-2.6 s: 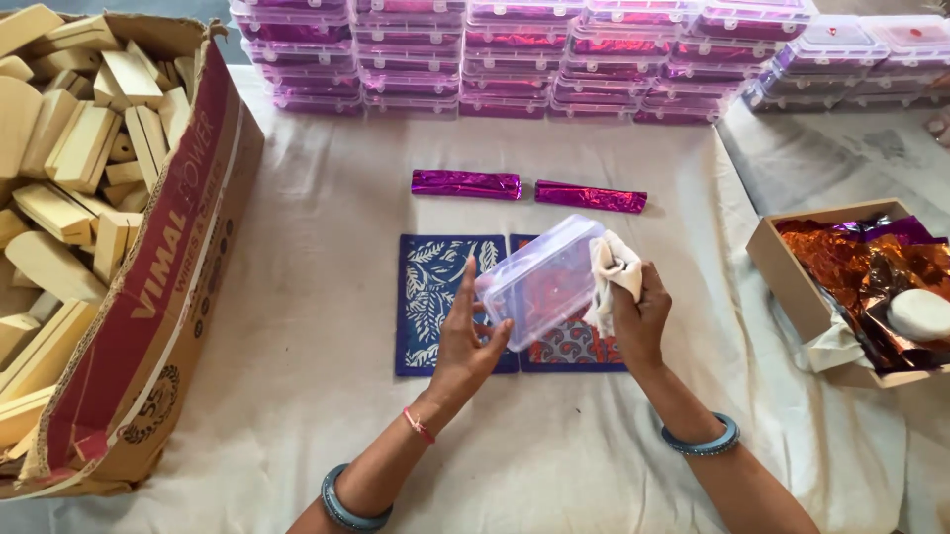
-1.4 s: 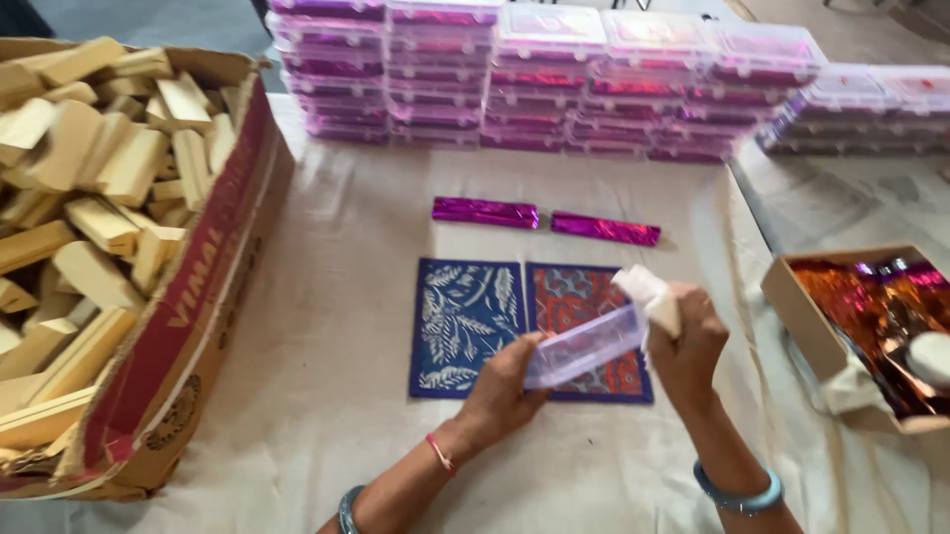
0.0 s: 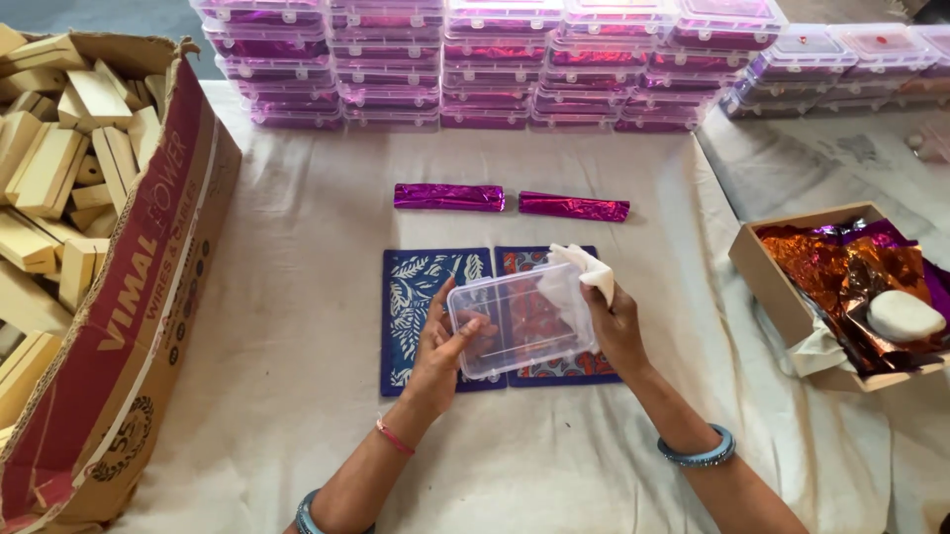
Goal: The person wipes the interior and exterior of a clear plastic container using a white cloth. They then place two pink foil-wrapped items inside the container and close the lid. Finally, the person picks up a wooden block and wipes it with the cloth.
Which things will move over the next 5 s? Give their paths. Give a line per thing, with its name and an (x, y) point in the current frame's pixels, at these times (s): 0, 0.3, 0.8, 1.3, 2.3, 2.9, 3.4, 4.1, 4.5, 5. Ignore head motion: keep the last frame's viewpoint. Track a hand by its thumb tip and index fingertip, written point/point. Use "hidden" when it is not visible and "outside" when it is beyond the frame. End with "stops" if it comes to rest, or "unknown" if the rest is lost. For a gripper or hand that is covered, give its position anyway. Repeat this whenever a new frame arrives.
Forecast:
clear plastic container: (520, 320) (511, 306) (489, 282) (486, 277) (474, 267) (500, 309) (498, 301) (515, 293) (499, 294) (511, 294)
white cloth: (576, 282) (581, 296) (586, 290) (534, 338) (515, 350) (620, 274) (543, 268) (467, 256) (528, 286) (467, 260)
left hand: (478, 323)/(450, 280) (470, 314)/(449, 282) (441, 300)/(430, 272) (458, 309)/(434, 289) (484, 320)/(455, 284) (451, 290)/(432, 260) (486, 357)/(433, 251) (484, 350)/(430, 244) stops
right hand: (583, 286)/(577, 278) (575, 292)/(582, 291) (589, 298)/(594, 279) (529, 360)/(532, 320) (531, 372)/(514, 338) (648, 279)/(652, 261) (555, 317)/(539, 281) (446, 295)/(445, 256) (546, 325)/(530, 304) (458, 292)/(445, 263)

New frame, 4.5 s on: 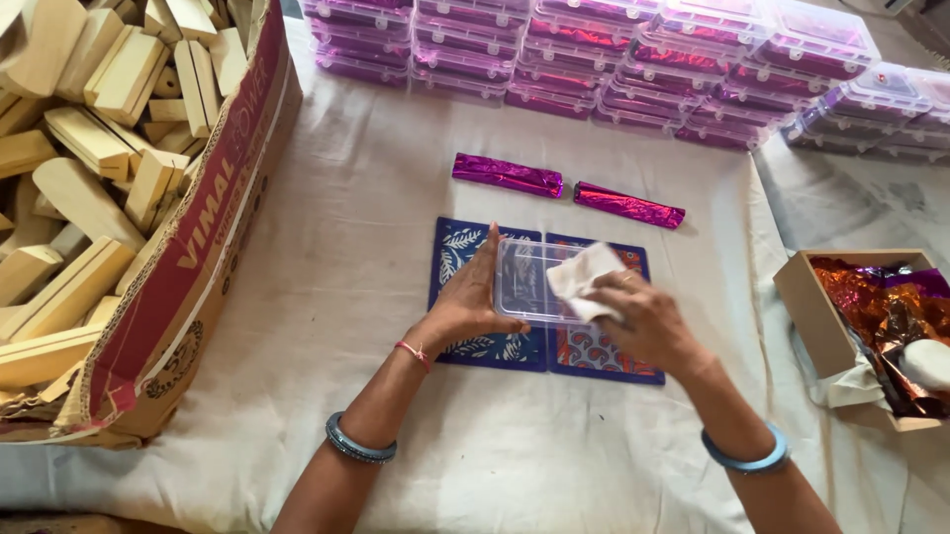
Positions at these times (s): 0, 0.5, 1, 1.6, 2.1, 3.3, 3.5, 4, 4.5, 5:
white cloth: (585, 279) (528, 243) (612, 282) (527, 253) (587, 287) (549, 302) (543, 293) (550, 293) (545, 295) (597, 277)
left hand: (526, 336)/(488, 222) (526, 335)/(491, 219) (530, 339)/(498, 224) (527, 338)/(514, 261) (528, 349)/(506, 237) (533, 347)/(510, 241) (531, 347)/(519, 250) (533, 348)/(516, 248) (532, 345)/(516, 247) (533, 346)/(512, 239)
right hand: (597, 320)/(585, 297) (513, 273)/(506, 242) (607, 321)/(607, 300) (529, 313)/(536, 267) (596, 300)/(602, 273) (558, 311)/(556, 293) (547, 308)/(558, 295) (561, 297)/(550, 280) (545, 307)/(548, 288) (598, 279)/(603, 266)

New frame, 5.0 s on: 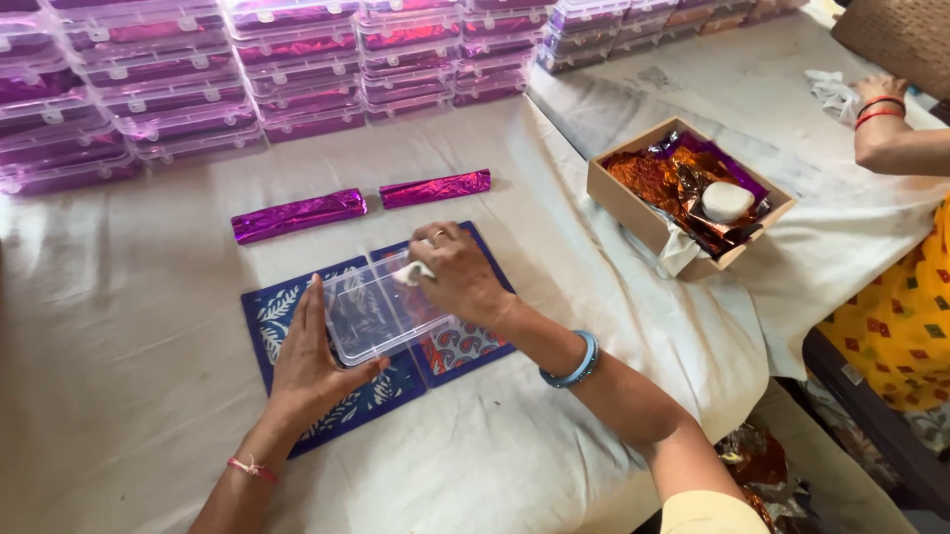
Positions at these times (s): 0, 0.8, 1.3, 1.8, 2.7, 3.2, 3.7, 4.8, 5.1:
white cloth: (417, 271) (386, 339) (345, 305) (416, 275) (348, 276) (352, 339) (407, 263) (394, 267) (445, 277)
left hand: (390, 370)/(313, 278) (385, 366)/(301, 273) (385, 365)/(298, 273) (387, 367)/(302, 271) (384, 362)/(296, 266) (380, 363)/(301, 264) (384, 362)/(303, 265) stops
right hand: (419, 273)/(417, 259) (395, 349)/(384, 334) (349, 316)/(339, 293) (418, 283)/(415, 264) (348, 281)/(344, 265) (358, 344)/(340, 330) (407, 266)/(403, 249) (385, 270)/(386, 255) (445, 276)/(439, 257)

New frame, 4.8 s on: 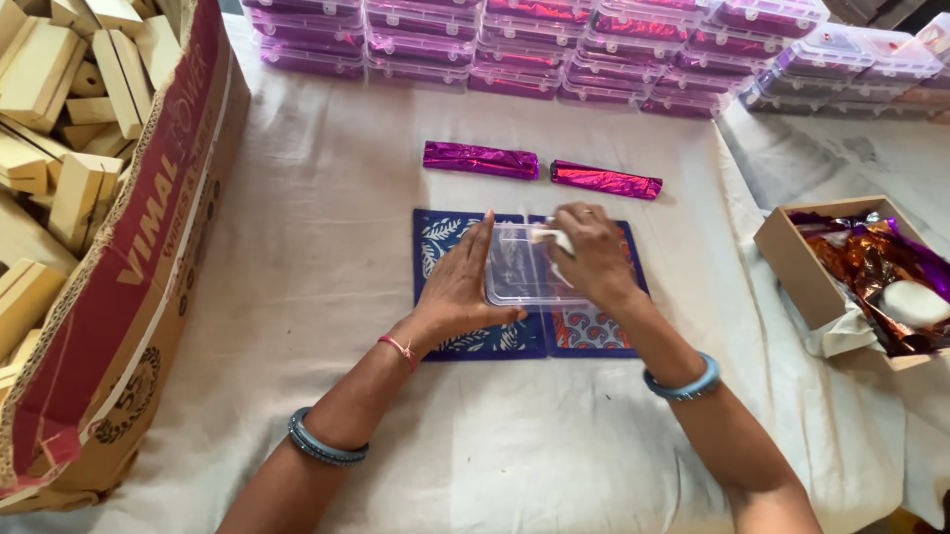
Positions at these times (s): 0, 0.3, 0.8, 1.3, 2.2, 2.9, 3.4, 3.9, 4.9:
clear plastic container: (548, 264) (547, 266) (551, 264) (554, 265) (553, 239) (559, 255) (547, 257) (554, 239) (559, 255)
white cloth: (554, 243) (599, 269) (620, 267) (545, 283) (640, 248) (645, 248) (603, 261) (585, 281) (539, 323)
left hand: (523, 320)/(486, 211) (525, 322)/(489, 212) (523, 334)/(492, 219) (517, 325)/(489, 219) (516, 278)/(481, 218) (527, 288)/(500, 235) (524, 289)/(496, 234) (524, 278)/(493, 230) (515, 331)/(511, 229)
right hand: (546, 243)/(551, 230) (601, 268)/(601, 250) (610, 260)/(612, 247) (531, 303)/(547, 275) (661, 229)/(654, 224) (651, 244)/(660, 239) (601, 276)/(591, 259) (585, 281)/(579, 253) (547, 325)/(535, 311)

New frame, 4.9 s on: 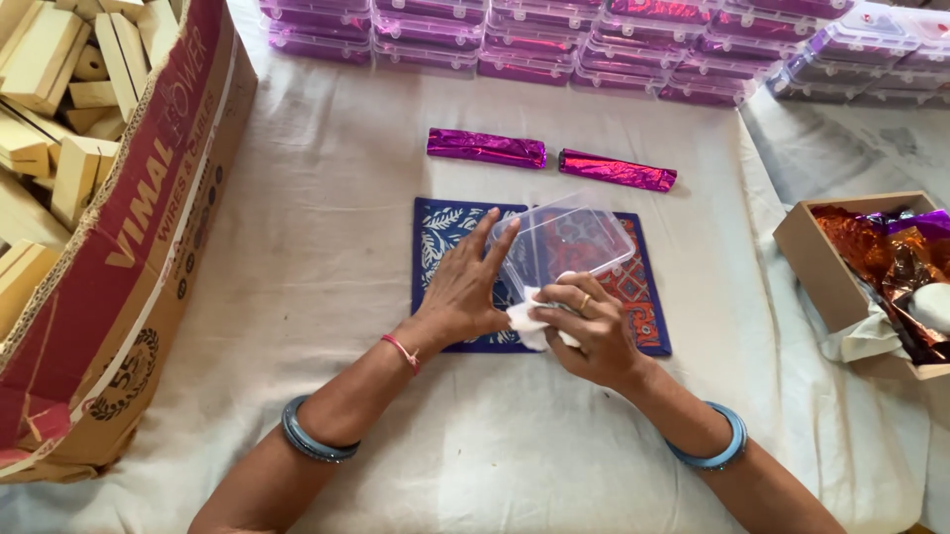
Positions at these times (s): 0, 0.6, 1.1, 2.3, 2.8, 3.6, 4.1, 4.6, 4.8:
clear plastic container: (564, 248) (562, 247) (566, 245) (538, 256) (538, 261) (551, 272) (475, 237) (454, 214) (454, 213)
white cloth: (537, 319) (717, 257) (736, 276) stops
left hand: (517, 325)/(514, 220) (540, 323)/(512, 218) (535, 307)/(502, 209) (507, 304)/(481, 200) (508, 310)/(483, 199) (490, 253)/(499, 238) (419, 196)/(427, 214) (392, 184)/(406, 200) (395, 183)/(407, 202)
right hand: (548, 320)/(535, 306) (706, 258)/(723, 243) (635, 242)/(641, 230) (579, 316)/(590, 229) (567, 320)/(572, 235) (625, 235)/(604, 247) (578, 191)/(576, 182) (508, 150)/(511, 135) (508, 160)/(513, 137)

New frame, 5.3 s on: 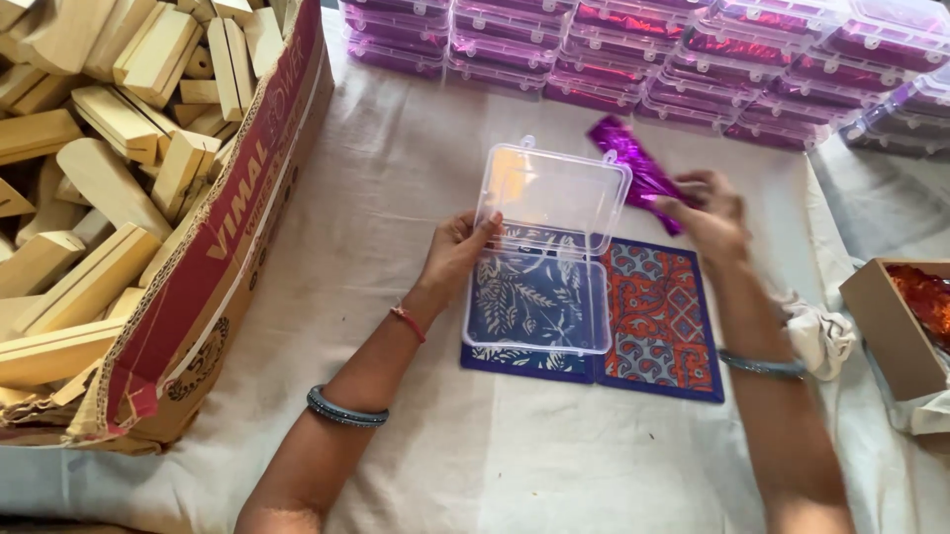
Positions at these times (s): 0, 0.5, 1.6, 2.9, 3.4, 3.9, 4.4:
clear plastic container: (543, 260) (561, 270) stops
magenta foil-wrapped item: (640, 174) (588, 277) (569, 288) (558, 285) (557, 283) (555, 278) (551, 277)
left hand: (497, 216)/(501, 234) (492, 207)/(487, 206) (526, 276)/(521, 271) (501, 289)/(494, 284) (514, 283)/(515, 265) (521, 291)/(517, 266) (522, 246)/(511, 230)
right hand: (654, 203)/(678, 179) (620, 303)/(621, 268) (617, 284)/(623, 258) (609, 296)/(610, 285) (606, 288)/(609, 280) (596, 293)/(596, 275) (687, 220)/(691, 190)

